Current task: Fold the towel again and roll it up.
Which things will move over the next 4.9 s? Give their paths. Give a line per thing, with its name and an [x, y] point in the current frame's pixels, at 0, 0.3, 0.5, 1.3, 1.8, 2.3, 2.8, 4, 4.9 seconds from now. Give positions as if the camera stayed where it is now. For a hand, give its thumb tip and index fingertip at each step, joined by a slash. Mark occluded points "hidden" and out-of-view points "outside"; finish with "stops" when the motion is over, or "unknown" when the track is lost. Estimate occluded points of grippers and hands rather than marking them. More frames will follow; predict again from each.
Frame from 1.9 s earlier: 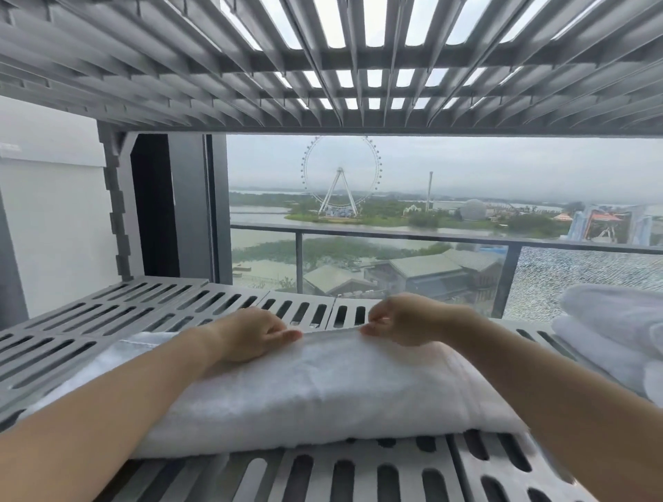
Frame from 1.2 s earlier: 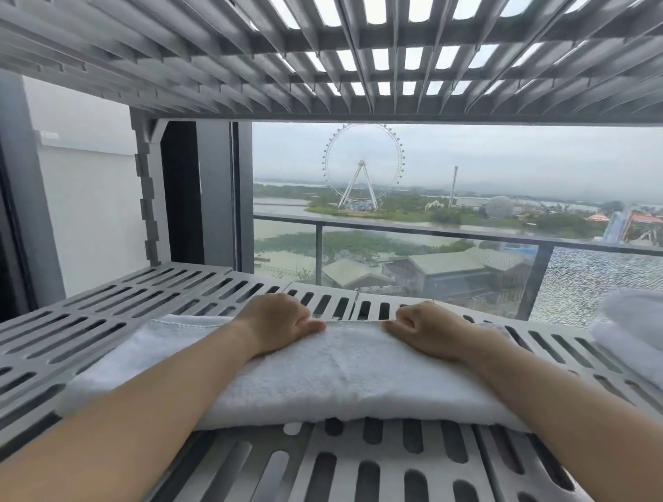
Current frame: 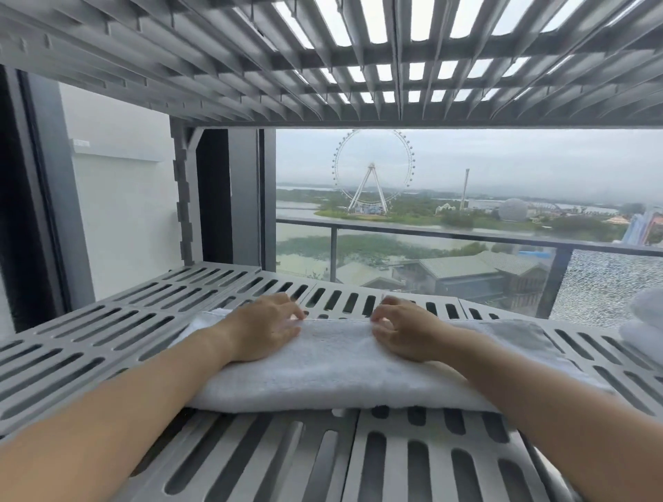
white towel: [378, 373] [366, 369] [367, 373] [386, 362] [360, 366] [361, 373] [365, 371] [382, 363] [343, 367]
left hand: [302, 327]/[306, 319] [275, 322]/[261, 327] [277, 321]/[257, 320] [286, 311]/[291, 308] [297, 318]/[290, 328] [418, 320]/[400, 333] [417, 318]/[403, 321] [285, 344]/[287, 320] [196, 387]/[236, 348]
right hand: [370, 323]/[368, 320] [295, 319]/[315, 326] [296, 318]/[309, 330] [290, 309]/[313, 316] [400, 306]/[427, 332] [415, 303]/[446, 331] [453, 294]/[472, 313] [320, 355]/[322, 330] [233, 407]/[245, 340]

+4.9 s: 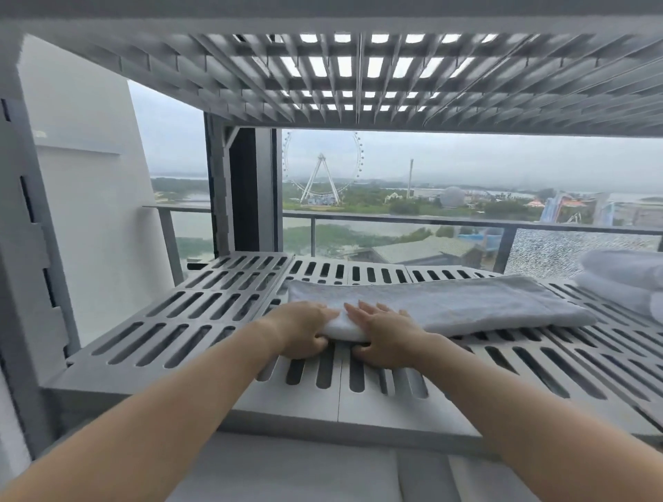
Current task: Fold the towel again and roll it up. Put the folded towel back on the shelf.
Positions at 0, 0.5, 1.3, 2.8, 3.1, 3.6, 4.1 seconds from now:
white towel: [435, 308] [430, 309] [471, 300] [497, 297] [508, 302] stops
left hand: [326, 336]/[341, 308] [294, 310]/[291, 288] [378, 259]/[340, 232] [445, 300]/[442, 273] [453, 302]/[464, 275] [453, 299]/[495, 277] [458, 312]/[495, 285]
right hand: [351, 349]/[342, 303] [352, 338]/[336, 308] [427, 309]/[417, 299] [542, 292]/[526, 281] [554, 310]/[543, 289] [552, 337]/[521, 287] [542, 309]/[519, 298]

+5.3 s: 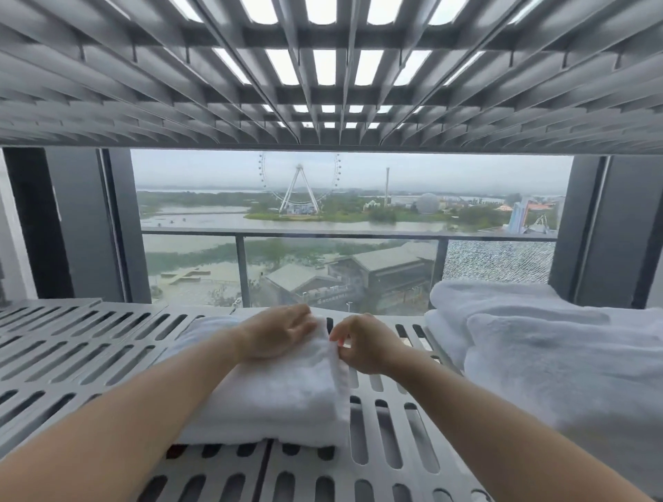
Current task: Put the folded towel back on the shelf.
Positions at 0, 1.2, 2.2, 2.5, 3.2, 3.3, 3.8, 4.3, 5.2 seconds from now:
white towel: [269, 381] [275, 379] [267, 387] [281, 387] [263, 386] [261, 391] [258, 393] [231, 394] [244, 385]
left hand: [316, 321]/[306, 328] [329, 326]/[316, 318] [318, 346]/[317, 340] [333, 341]/[331, 331] [268, 330]/[274, 326] [263, 332]/[265, 332] [245, 340]/[252, 327] [188, 449]/[212, 384] [177, 419]/[198, 368]
right hand: [340, 344]/[327, 342] [320, 321]/[332, 330] [333, 364]/[339, 359] [345, 355]/[352, 359] [282, 316]/[285, 311] [264, 337]/[265, 336] [279, 337]/[279, 329] [242, 443]/[248, 366] [274, 418]/[256, 365]

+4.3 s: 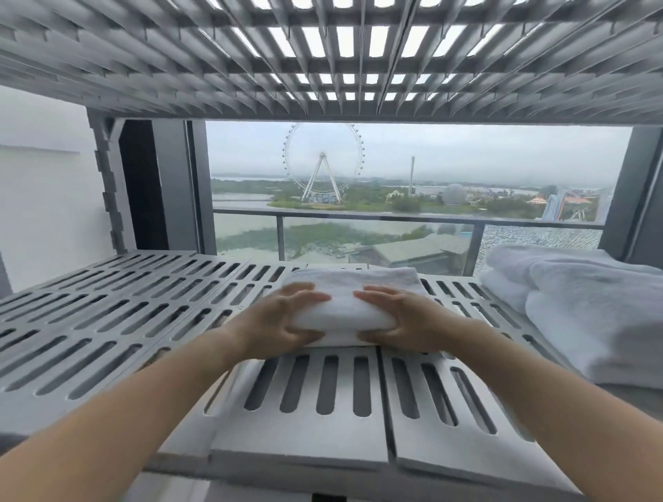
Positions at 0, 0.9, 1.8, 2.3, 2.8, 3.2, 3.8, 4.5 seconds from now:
white towel: [347, 303] [352, 301] [348, 318] [351, 298] [349, 291] [349, 296] [352, 312] [351, 298]
left hand: [323, 336]/[332, 296] [307, 320]/[314, 288] [346, 292]/[349, 278] [347, 336]/[360, 293] [331, 318]/[366, 286] [327, 331]/[350, 295] [336, 281]/[341, 285] [321, 326]/[351, 289]
right hand: [360, 337]/[353, 288] [378, 326]/[357, 290] [354, 285]/[356, 276] [379, 334]/[380, 299] [399, 324]/[385, 297] [397, 334]/[383, 299] [368, 276]/[361, 276] [364, 343]/[364, 299]

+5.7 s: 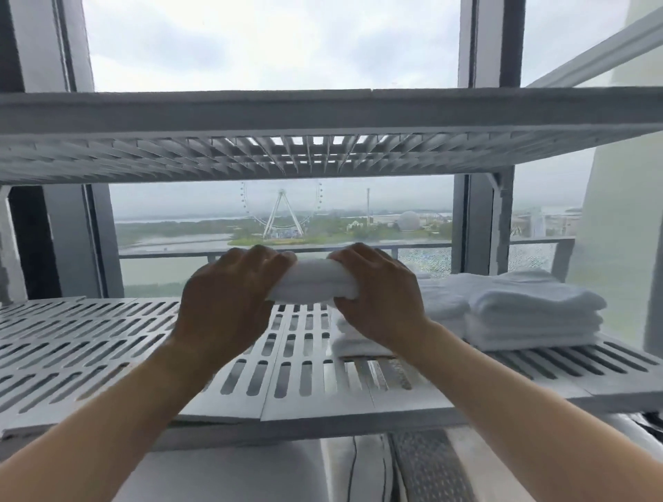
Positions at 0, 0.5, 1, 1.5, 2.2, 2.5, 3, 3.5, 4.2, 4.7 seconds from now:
white towel: [313, 281] [430, 256] [468, 234] [476, 230] [470, 240] [469, 268] stops
left hand: [259, 303]/[284, 261] [386, 269]/[409, 235] [433, 244]/[450, 218] [449, 242]/[462, 219] [447, 248]/[457, 230] [458, 279]/[463, 263] [457, 283]/[460, 260] [454, 281]/[458, 259] [455, 289]/[458, 268] [464, 261]/[462, 267]
right hand: [339, 294]/[333, 264] [452, 271]/[450, 242] [489, 244]/[486, 224] [491, 238]/[487, 219] [485, 241]/[479, 226] [486, 277]/[480, 262] [489, 270]/[472, 256] [502, 266]/[488, 256] [476, 284]/[470, 271] [481, 257]/[477, 259]

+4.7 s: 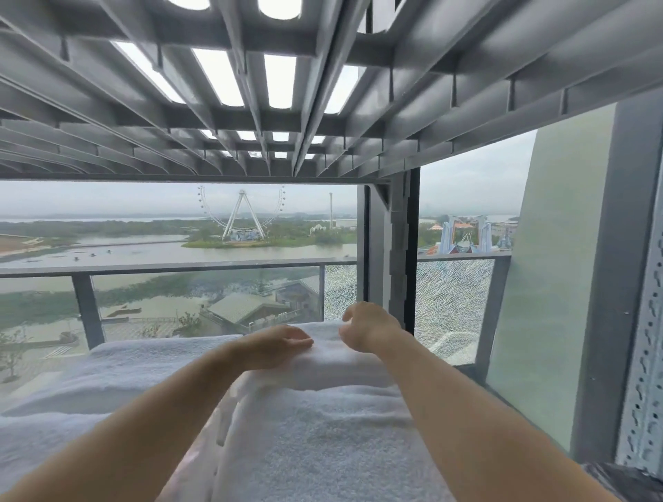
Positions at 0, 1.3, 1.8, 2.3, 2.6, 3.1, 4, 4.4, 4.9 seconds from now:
white towel: [323, 357] [329, 358] [324, 347] [332, 347] [326, 352] [313, 349] [302, 354] stops
left hand: [314, 339]/[317, 344] [346, 346]/[352, 332] [348, 351]/[354, 343] [335, 389]/[348, 341] [333, 387]/[342, 342] [264, 366]/[289, 352] [283, 361]/[289, 342] [277, 384]/[301, 352] [260, 355]/[284, 332]
right hand: [347, 326]/[346, 326] [352, 351]/[378, 341] [358, 348]/[384, 351] [368, 347]/[394, 343] [363, 338]/[369, 320] [297, 395]/[287, 346] [292, 353]/[294, 335] [312, 399]/[299, 352] [311, 395]/[306, 349]

